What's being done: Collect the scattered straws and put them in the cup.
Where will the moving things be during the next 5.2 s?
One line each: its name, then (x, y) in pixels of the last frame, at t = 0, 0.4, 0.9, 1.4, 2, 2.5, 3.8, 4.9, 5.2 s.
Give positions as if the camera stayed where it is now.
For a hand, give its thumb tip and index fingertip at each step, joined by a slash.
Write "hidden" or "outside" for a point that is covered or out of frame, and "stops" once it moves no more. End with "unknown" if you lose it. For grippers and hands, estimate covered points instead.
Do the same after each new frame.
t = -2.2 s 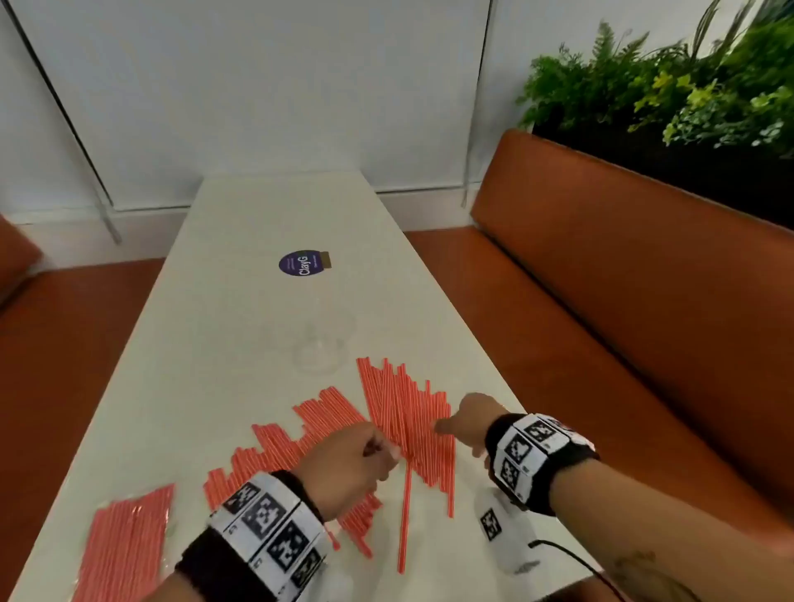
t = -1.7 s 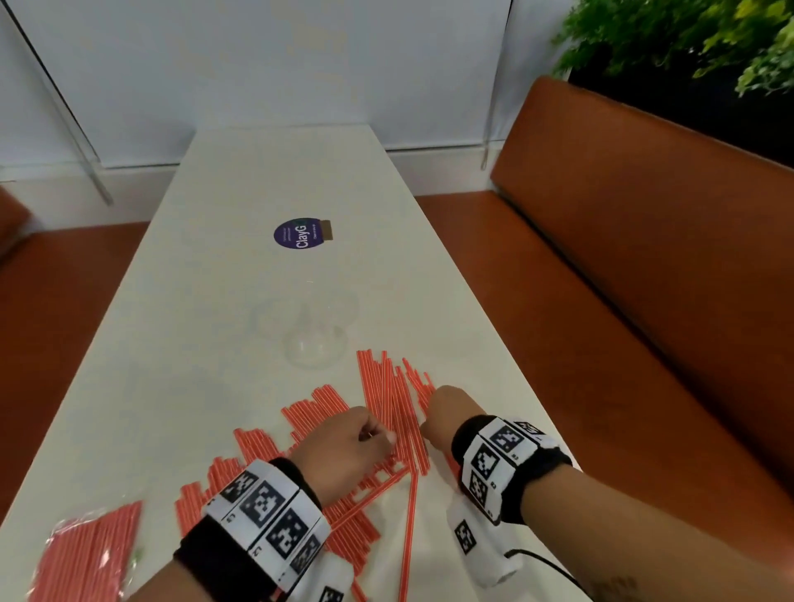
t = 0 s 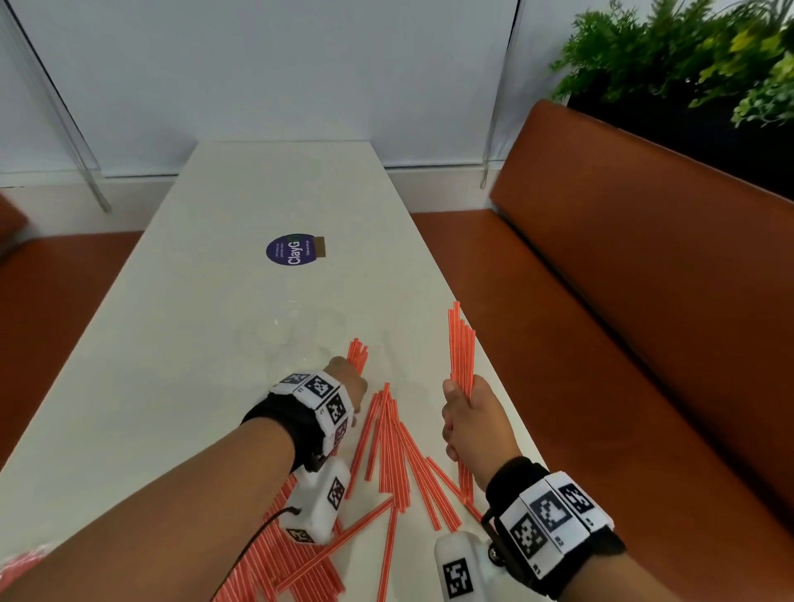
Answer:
bunch of red straws: (463, 391) (453, 369) (395, 236) (293, 260) (305, 325) stops
bunch of red straws: (352, 369) (333, 363) (229, 325) (235, 325) (225, 311) (258, 318) (305, 336) (287, 330) (287, 330)
left hand: (356, 383)/(356, 392) (361, 353)/(341, 379) (255, 320)/(253, 337) (256, 329)/(244, 323) (242, 299)/(244, 321) (235, 262)/(265, 293) (286, 292)/(300, 265) (278, 325)/(257, 299) (295, 358)/(286, 345)
right hand: (445, 380)/(448, 398) (430, 341)/(435, 374) (361, 210)/(376, 248) (259, 244)/(261, 259) (287, 248)/(280, 245) (321, 311)/(277, 351) (278, 346)/(285, 367) (307, 281)/(323, 250) (397, 351)/(408, 342)

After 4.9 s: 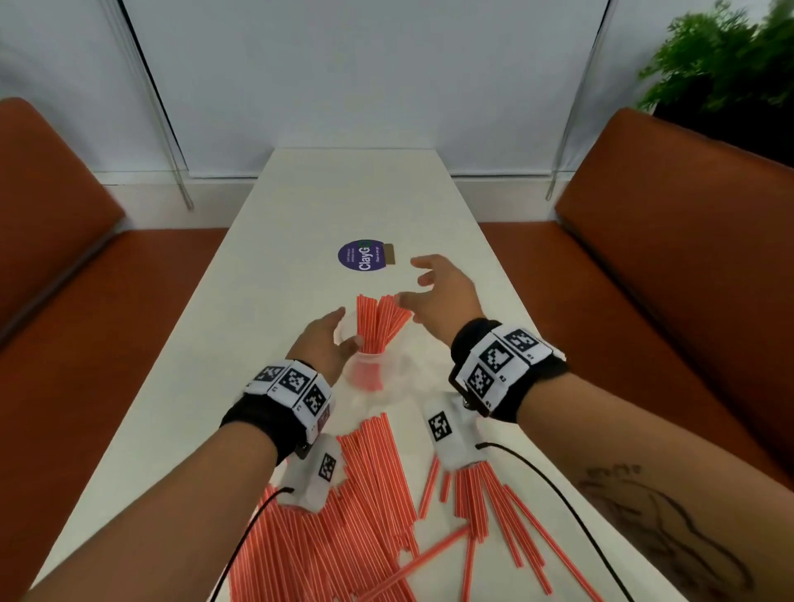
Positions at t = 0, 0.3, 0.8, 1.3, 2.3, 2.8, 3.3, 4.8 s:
bunch of red straws: (515, 521) (515, 521) (515, 521) (474, 483) (483, 431) (467, 429) (496, 438) (387, 280)
bunch of red straws: hidden hidden (377, 454) (377, 454) (377, 454) (375, 429) (372, 406) (309, 383)
left hand: (362, 335)/(340, 306) (384, 372)/(372, 356) (430, 517)/(410, 486) (415, 489)/(399, 467) (390, 459)/(367, 476) (384, 482)/(386, 461) (373, 414)/(370, 429) (335, 356)/(316, 387)
right hand: (396, 293)/(412, 262) (490, 374)/(498, 365) (542, 535)/(541, 533) (453, 464)/(475, 452) (480, 432)/(481, 430) (452, 421)/(455, 441) (475, 405)/(475, 414) (370, 267)/(369, 284)

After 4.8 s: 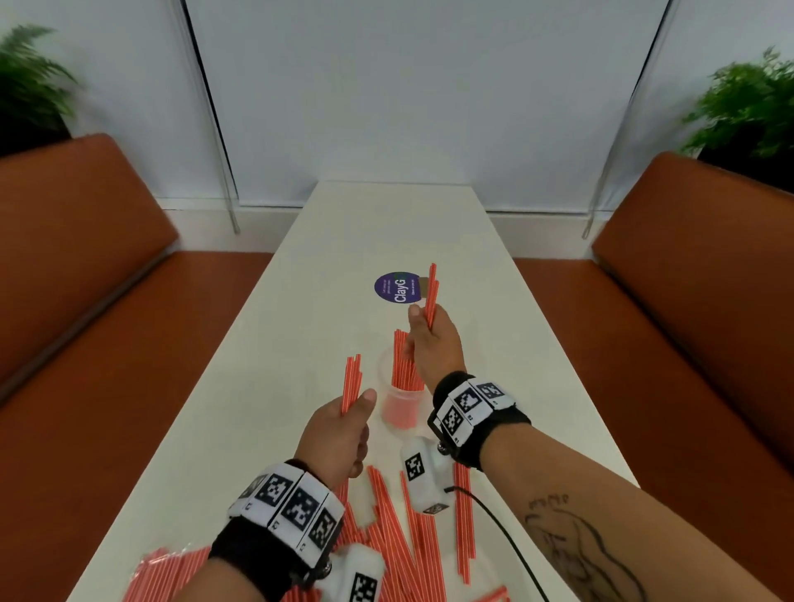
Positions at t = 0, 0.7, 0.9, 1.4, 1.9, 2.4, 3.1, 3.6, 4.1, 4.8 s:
bunch of red straws: (347, 416) (390, 411) (388, 392) (414, 385) (436, 403) (452, 390) (435, 319) (409, 367) hidden hidden
left hand: (373, 390)/(353, 420) (424, 376)/(407, 407) (382, 336)/(392, 382) (417, 344)/(431, 387) (410, 318)/(409, 290) (409, 332)/(406, 305) (371, 326)/(380, 318) (393, 342)/(405, 307) (423, 414)/(404, 319) (392, 451)/(378, 412)
right hand: (411, 303)/(409, 320) (405, 355)/(399, 372) (439, 384)/(400, 410) (431, 404)/(409, 411) (417, 424)/(445, 454) (420, 391)/(441, 426) (402, 314)/(417, 334) (392, 363)/(407, 365) (421, 360)/(434, 320) (480, 474)/(483, 450)

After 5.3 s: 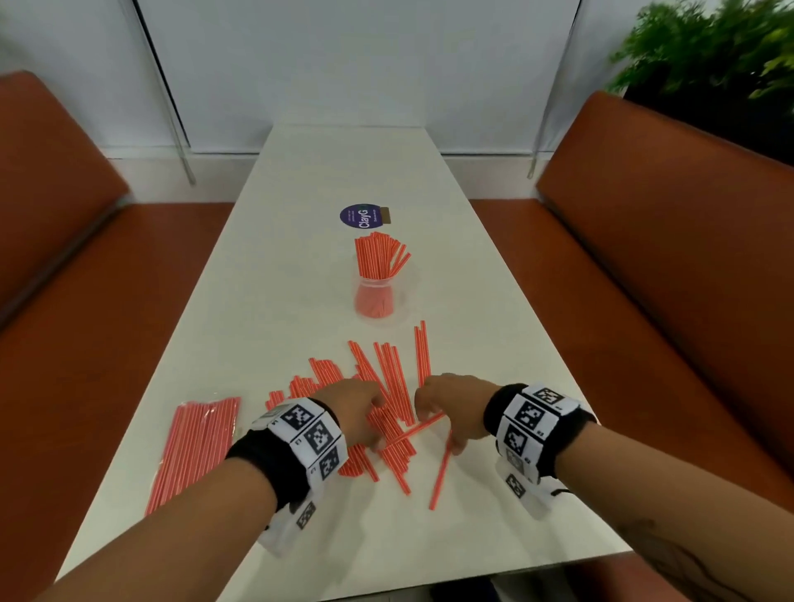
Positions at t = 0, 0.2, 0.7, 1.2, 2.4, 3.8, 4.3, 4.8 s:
bunch of red straws: (423, 356) (423, 356) (423, 356) (420, 356) (338, 328) (363, 330) (307, 338) (281, 347)
left hand: (385, 443)/(383, 399) (387, 425)/(383, 396) (370, 379)/(364, 371) (379, 349)/(370, 342) (341, 301)/(356, 316) (376, 290)/(393, 325) (295, 293)/(310, 316) (295, 309)/(293, 335)
right hand: (450, 452)/(420, 415) (445, 444)/(439, 429) (451, 374)/(449, 382) (415, 347)/(423, 344) (386, 325)/(389, 336) (373, 331)/(371, 337) (370, 357)/(396, 365) (368, 373)/(378, 377)

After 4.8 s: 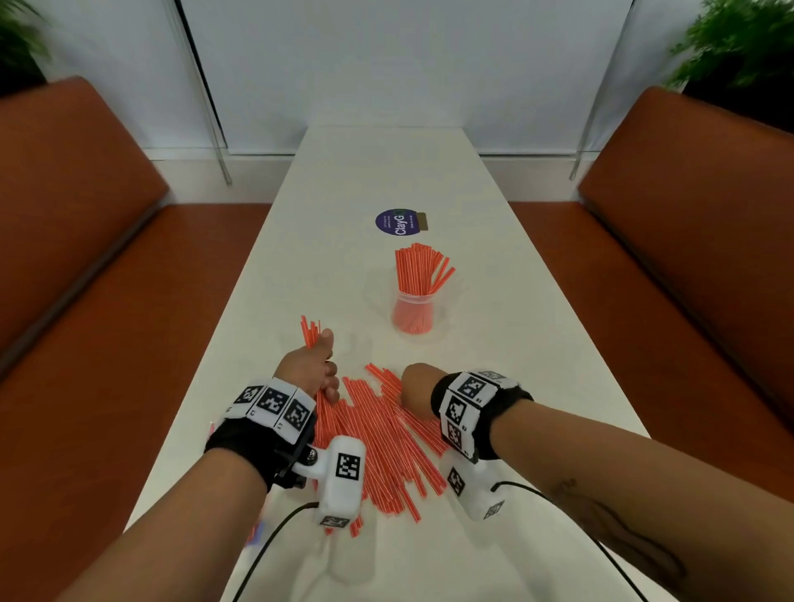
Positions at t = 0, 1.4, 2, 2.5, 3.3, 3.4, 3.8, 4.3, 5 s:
bunch of red straws: (318, 366) (415, 217) (425, 269) hidden hidden hidden hidden hidden hidden
bunch of red straws: (409, 400) (505, 326) (508, 321) (494, 279) hidden hidden hidden hidden hidden
left hand: (333, 326)/(331, 355) (420, 184)/(435, 205) (427, 245)/(416, 227) (403, 244)/(409, 232) (374, 285)/(369, 266) (383, 274)/(366, 246) (415, 281)/(408, 240) (416, 295)/(411, 245) (387, 414)/(373, 388)
right hand: (407, 395)/(418, 402) (477, 302)/(501, 328) (480, 301)/(508, 323) (481, 250)/(489, 278) (444, 211)/(446, 189) (453, 226)/(463, 202) (424, 282)/(424, 246) (423, 294)/(415, 248) (422, 429)/(451, 430)

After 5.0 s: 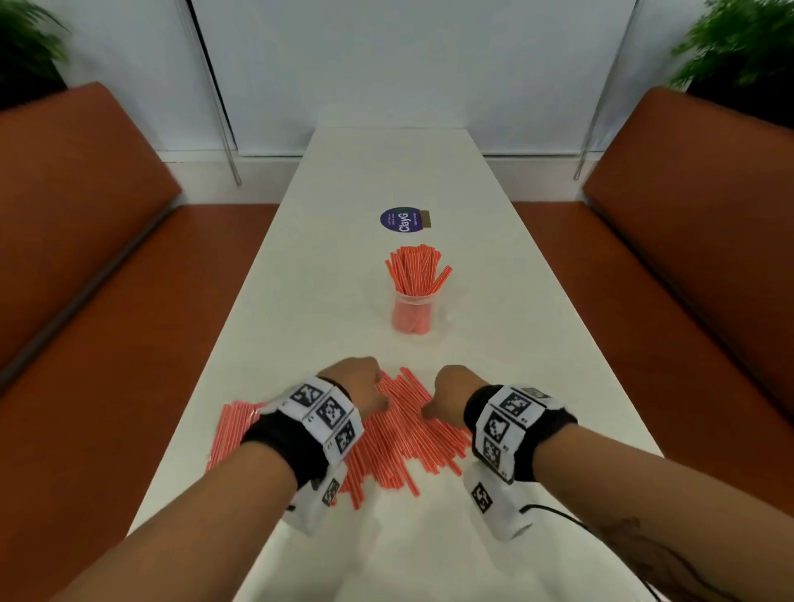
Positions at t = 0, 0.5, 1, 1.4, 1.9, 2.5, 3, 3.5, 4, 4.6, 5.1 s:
bunch of red straws: (432, 412) (414, 393) (422, 354) (391, 351) (327, 341) (319, 358) (351, 350) (408, 364) (402, 346) (343, 322) (379, 247)
bunch of red straws: hidden hidden hidden hidden (410, 423) (400, 376) (443, 322) (458, 292) (462, 286) (417, 252) hidden
left hand: (388, 397)/(375, 374) (384, 414)/(376, 396) (417, 347)/(418, 371) (393, 329)/(405, 339) (332, 313)/(344, 326) (329, 333)/(337, 348) (376, 326)/(372, 346) (432, 338)/(436, 360) (428, 335)/(439, 347) (357, 298)/(366, 311) (379, 202)/(382, 234)
right hand: (422, 412)/(449, 412) (430, 400)/(433, 416) (419, 359)/(422, 355) (395, 367)/(391, 347) (381, 402)/(415, 408) (410, 383)/(409, 398) (417, 306)/(427, 323) (436, 267)/(438, 302) (435, 276)/(438, 301) (397, 231)/(403, 252) (442, 218)/(434, 212)

